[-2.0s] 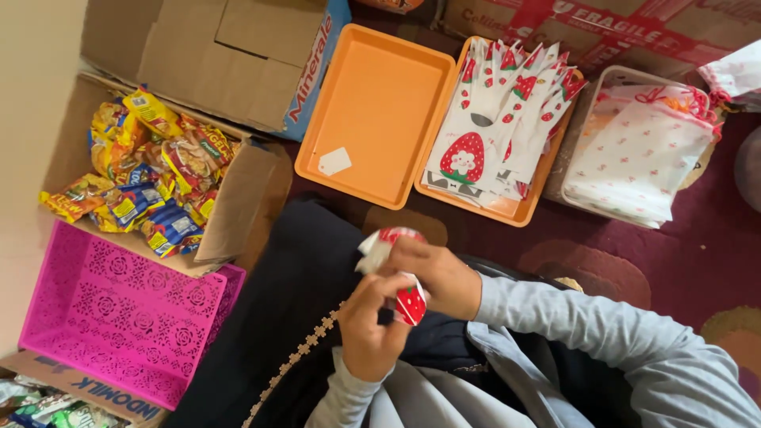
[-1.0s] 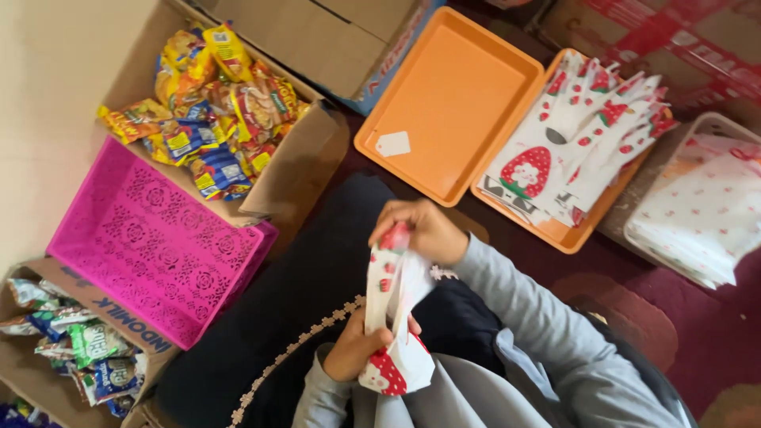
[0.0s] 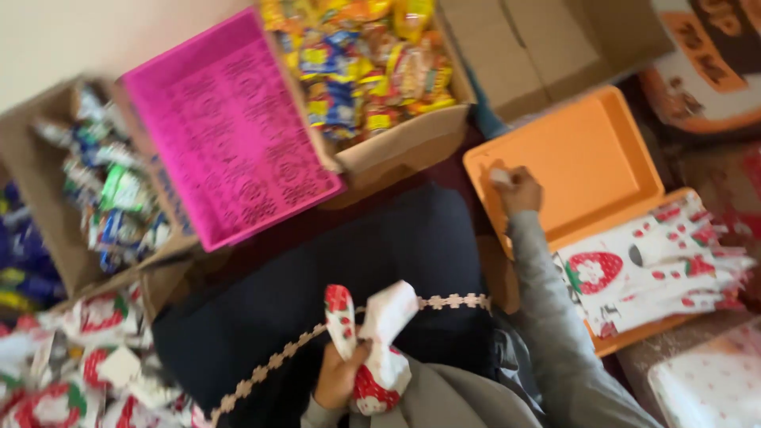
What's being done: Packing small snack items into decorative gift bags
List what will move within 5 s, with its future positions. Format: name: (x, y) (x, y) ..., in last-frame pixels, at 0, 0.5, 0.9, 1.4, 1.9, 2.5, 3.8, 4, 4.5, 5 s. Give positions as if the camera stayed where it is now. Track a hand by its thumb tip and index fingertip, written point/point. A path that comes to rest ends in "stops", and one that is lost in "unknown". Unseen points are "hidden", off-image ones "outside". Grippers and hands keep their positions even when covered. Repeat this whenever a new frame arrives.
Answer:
strawberry-print gift bag: (376, 363) (290, 369) (326, 357) (482, 359) (513, 388) (516, 398) (317, 377) (310, 382) (287, 359) (270, 360)
white gift tag: (501, 177) (349, 267) (348, 278) (548, 314) (563, 392) (552, 383) (330, 363) (324, 361) (314, 332) (283, 334)
left hand: (370, 345)/(371, 336) (278, 355)/(273, 335) (311, 326)/(315, 308) (517, 340)/(509, 306) (518, 348)/(531, 330) (543, 367)/(537, 362) (324, 348)/(322, 349) (311, 356)/(309, 366) (269, 341)/(250, 301) (252, 333)/(247, 288)
right hand: (494, 180)/(507, 180) (340, 272)/(348, 233) (335, 279)/(345, 242) (536, 299)/(553, 292) (558, 362)/(568, 355) (545, 360)/(554, 345) (330, 346)/(331, 338) (325, 346)/(326, 338) (312, 316)/(314, 313) (269, 331)/(271, 323)

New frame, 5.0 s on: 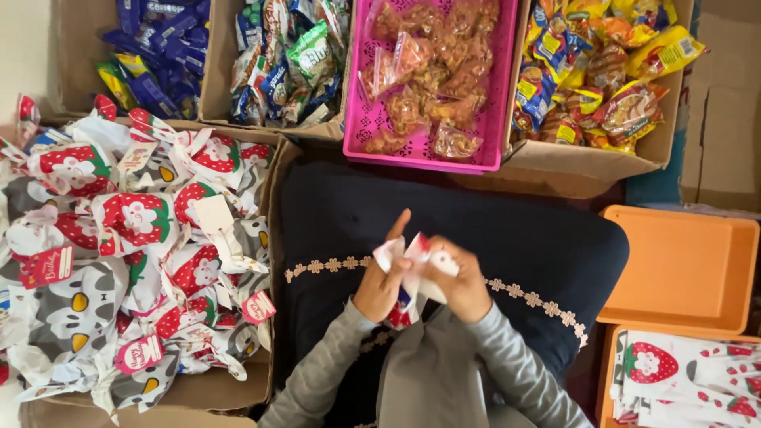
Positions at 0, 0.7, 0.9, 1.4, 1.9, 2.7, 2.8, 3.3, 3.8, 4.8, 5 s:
strawberry-print gift bag: (407, 291) (422, 273) (430, 267) (422, 271) (420, 281) (456, 296) (470, 306) (532, 320) (541, 317) (426, 328) (416, 336)
white gift tag: (438, 276) (459, 258) (476, 260) (461, 277) (447, 273) (516, 245) (551, 253) (646, 264) hidden hidden hidden
blue and white gift tag: hidden hidden hidden hidden hidden hidden hidden hidden (680, 226) (434, 293) (435, 279)
left hand: (413, 259)/(408, 214) (424, 268)/(436, 230) (427, 254)/(431, 214) (415, 269)/(423, 228) (410, 274)/(435, 248) (465, 265)/(473, 275) (479, 274)/(484, 288) (540, 288)/(539, 304) (546, 286)/(546, 301) (421, 325)/(428, 321) (411, 317)/(418, 314)
right hand: (415, 265)/(422, 259) (437, 259)/(440, 254) (451, 258)/(459, 251) (454, 284)/(437, 275) (433, 277)/(420, 275) (496, 230)/(510, 222) (529, 234)/(540, 226) (637, 249)/(648, 250) (678, 233)/(688, 234) (440, 256)/(433, 247) (446, 253)/(440, 245)

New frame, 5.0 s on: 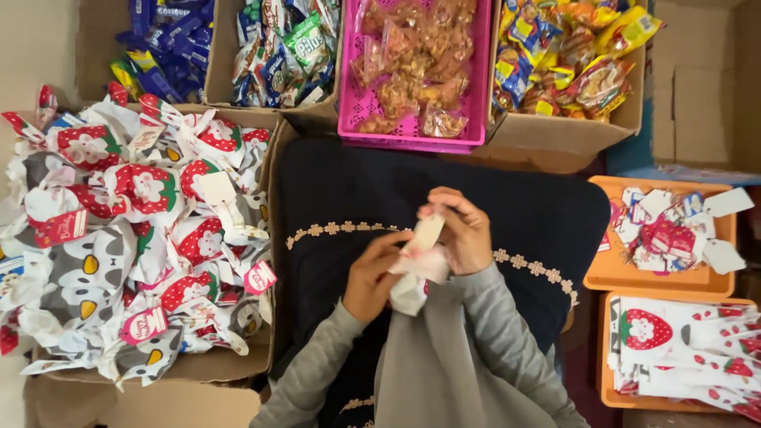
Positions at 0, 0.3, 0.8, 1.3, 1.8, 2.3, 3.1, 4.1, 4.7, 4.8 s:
strawberry-print gift bag: (413, 283) (392, 263) (399, 285) (389, 311) (382, 310) (377, 311) (381, 316) (361, 309) (358, 293) (335, 310)
blue and white gift tag: (428, 232) (457, 264) (433, 300) (401, 295) (400, 313) (402, 310) (388, 312) (381, 288) (395, 278) (371, 291)
left hand: (407, 264)/(413, 261) (390, 246)/(391, 238) (400, 263)/(401, 266) (388, 292)/(398, 278) (374, 289)/(382, 290) (367, 301)/(383, 309) (388, 295)/(389, 271) (342, 296)/(360, 295) (324, 323)/(322, 325) (308, 309)/(312, 311)
right hand: (437, 207)/(431, 199) (452, 239)/(437, 237) (412, 269)/(408, 258) (401, 293)/(398, 291) (387, 282)/(378, 268) (390, 264)/(385, 264) (375, 309)/(363, 301) (380, 274)/(369, 281) (405, 231)/(404, 224) (420, 225)/(416, 209)

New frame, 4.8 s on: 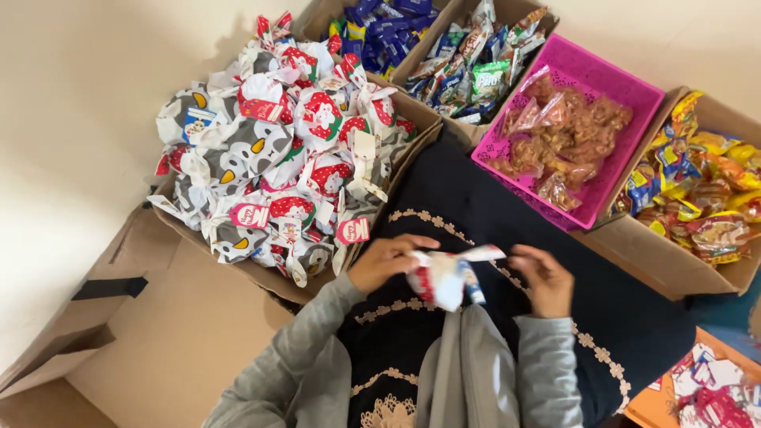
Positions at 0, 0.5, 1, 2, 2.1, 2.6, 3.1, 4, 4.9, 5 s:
strawberry-print gift bag: (438, 279) (254, 191) (267, 175) hidden hidden hidden hidden (271, 191) stops
blue and white gift tag: (471, 283) (270, 186) (302, 161) stops
strawberry-print gift bag: outside outside outside outside outside outside outside (536, 282) (507, 253) (507, 252)
left hand: (420, 266)/(414, 271) (224, 180)/(193, 162) (292, 171)/(241, 152) (474, 254)/(492, 223) (474, 252)/(491, 221) (468, 247)/(491, 220) (506, 268)/(518, 251) (549, 283)/(569, 263) (497, 221)/(498, 224) (504, 223)/(505, 224)
right hand: (516, 261)/(520, 246) (612, 255)/(613, 247) (628, 259)/(632, 251) outside outside outside outside (541, 286)/(542, 274) (527, 275)/(526, 276) (524, 271)/(529, 266)

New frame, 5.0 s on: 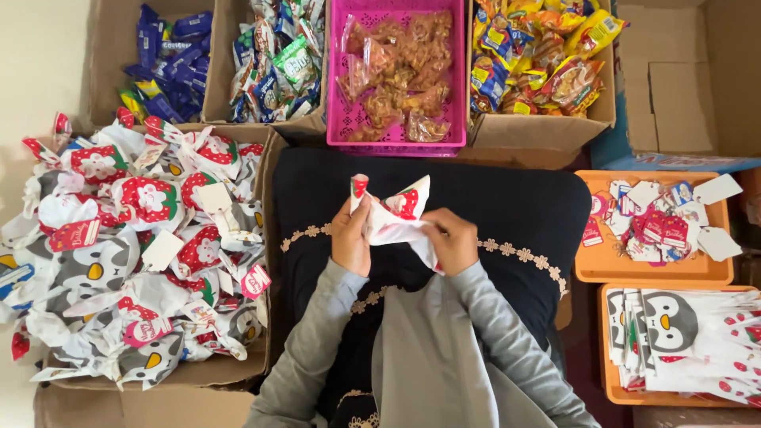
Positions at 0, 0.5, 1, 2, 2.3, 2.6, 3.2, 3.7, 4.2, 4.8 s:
strawberry-print gift bag: (396, 216) (403, 217) (404, 213) (310, 154) (342, 144) (361, 153) (342, 184) (265, 153) (262, 152) (293, 163)
clear packet of brown snacks: (427, 128) (427, 128) (427, 128) (427, 128) (429, 138) (435, 108) (347, 185) (251, 162) (244, 145) hidden
white and green snack packet: hidden hidden hidden hidden hidden hidden hidden hidden (311, 99) (300, 116)
left hand: (369, 198)/(375, 196) (346, 197)/(358, 198) (387, 212)/(385, 209) (292, 168)/(286, 144) (326, 162)/(319, 129) (337, 169)/(335, 133) (345, 211)/(339, 170) (266, 188)/(223, 148) (259, 171)/(217, 130) (289, 174)/(258, 131)
right hand: (418, 225)/(418, 219) (450, 198)/(454, 181) (417, 199)/(416, 187) (413, 131)/(408, 123) (418, 149)/(427, 128) (434, 123)/(448, 97) (351, 180)/(343, 178) (307, 139)/(295, 133) (296, 129)/(314, 123) (309, 126)/(331, 95)

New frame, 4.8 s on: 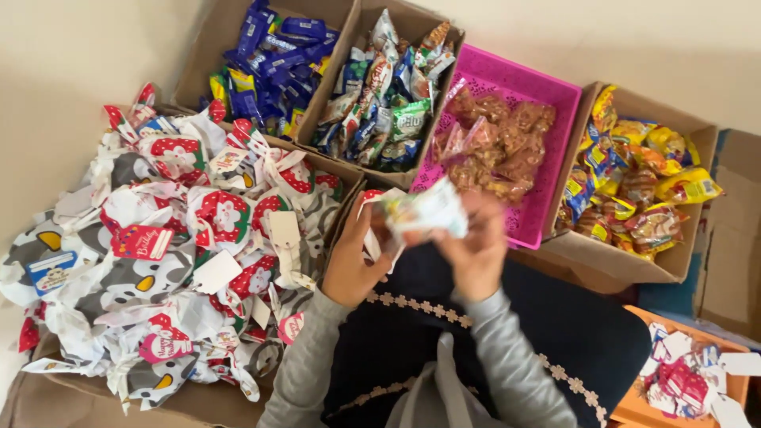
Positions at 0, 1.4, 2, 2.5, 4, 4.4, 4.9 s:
strawberry-print gift bag: (378, 228) (379, 230) (350, 141) (338, 138) (450, 363) (436, 394) (420, 367)
white and green snack packet: (428, 212) (388, 227) (354, 137) (341, 136) hidden hidden hidden
dark blue snack packet: hidden hidden (278, 104) (277, 97) (449, 351) (437, 391) (416, 366)
left hand: (384, 253)/(367, 198) (378, 264)/(392, 211) (302, 110)/(298, 111) (275, 94)/(266, 93) (443, 380)/(436, 368) (415, 395)/(410, 389) (394, 390)/(384, 354)
right hand: (435, 225)/(470, 205) (378, 239)/(385, 223) (361, 134)/(360, 120) (354, 140)/(356, 124) (442, 370)/(445, 363) (452, 396)/(437, 388) (464, 337)/(468, 323)

